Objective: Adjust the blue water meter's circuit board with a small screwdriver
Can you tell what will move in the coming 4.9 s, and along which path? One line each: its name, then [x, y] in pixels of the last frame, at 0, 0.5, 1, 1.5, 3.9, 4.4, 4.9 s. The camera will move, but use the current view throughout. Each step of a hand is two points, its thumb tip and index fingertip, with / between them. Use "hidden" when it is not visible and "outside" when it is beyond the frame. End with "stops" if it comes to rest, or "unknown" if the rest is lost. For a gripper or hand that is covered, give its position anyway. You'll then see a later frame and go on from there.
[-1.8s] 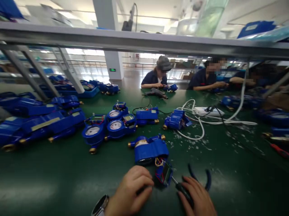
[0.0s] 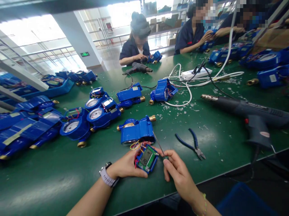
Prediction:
circuit board with LCD in blue holder: [147, 158] [144, 160] [146, 157] [146, 157] [145, 155] [146, 153] [147, 143]
small screwdriver with dark green handle: [165, 157] [164, 159] [166, 158] [171, 167] hidden hidden [161, 170]
left hand: [150, 178]/[153, 144] [141, 184]/[150, 148] [149, 178]/[151, 145] [150, 178]/[149, 142] [142, 181]/[151, 148] [149, 177]/[151, 142] [148, 165]/[148, 138]
right hand: [165, 158]/[162, 157] [164, 160]/[161, 160] [166, 159]/[163, 160] [175, 172]/[169, 166] unknown

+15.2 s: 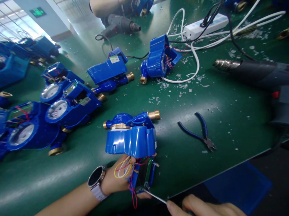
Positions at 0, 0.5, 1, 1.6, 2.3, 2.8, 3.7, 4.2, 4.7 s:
circuit board with LCD in blue holder: [144, 174] [142, 173] [144, 177] [146, 175] [152, 181] [152, 183] [153, 181] [149, 178] [152, 179]
small screwdriver with dark green handle: hidden hidden [161, 200] [161, 198] [166, 205] [164, 205] [162, 206] [154, 201] hidden
left hand: [154, 193]/[154, 151] [153, 195]/[156, 151] [116, 187]/[148, 151] [128, 169]/[145, 152] [126, 167]/[150, 159] [128, 170]/[150, 162] [131, 165]/[152, 159] [128, 159]/[148, 156] [126, 164]/[150, 156]

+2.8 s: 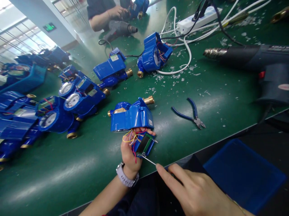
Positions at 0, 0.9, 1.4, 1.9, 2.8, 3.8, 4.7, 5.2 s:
small screwdriver with dark green handle: [156, 165] [155, 167] [149, 165] hidden hidden [157, 172] [154, 167] [153, 169]
right hand: [184, 182]/[157, 167] [168, 176]/[152, 168] [158, 175]/[146, 168] [161, 171]/[141, 151] [151, 170]/[138, 153] [168, 179]/[145, 156] [157, 172]/[140, 161] [158, 171]/[145, 151]

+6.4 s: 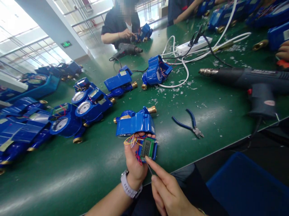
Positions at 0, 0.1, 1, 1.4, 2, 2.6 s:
small screwdriver with dark green handle: [152, 175] [152, 175] [159, 177] [157, 176] [155, 175] [179, 136]
right hand: [149, 174]/[144, 159] [150, 174]/[143, 159] [160, 178]/[145, 160] [166, 180]/[147, 160] [157, 176]/[144, 157] [171, 123]/[172, 114]

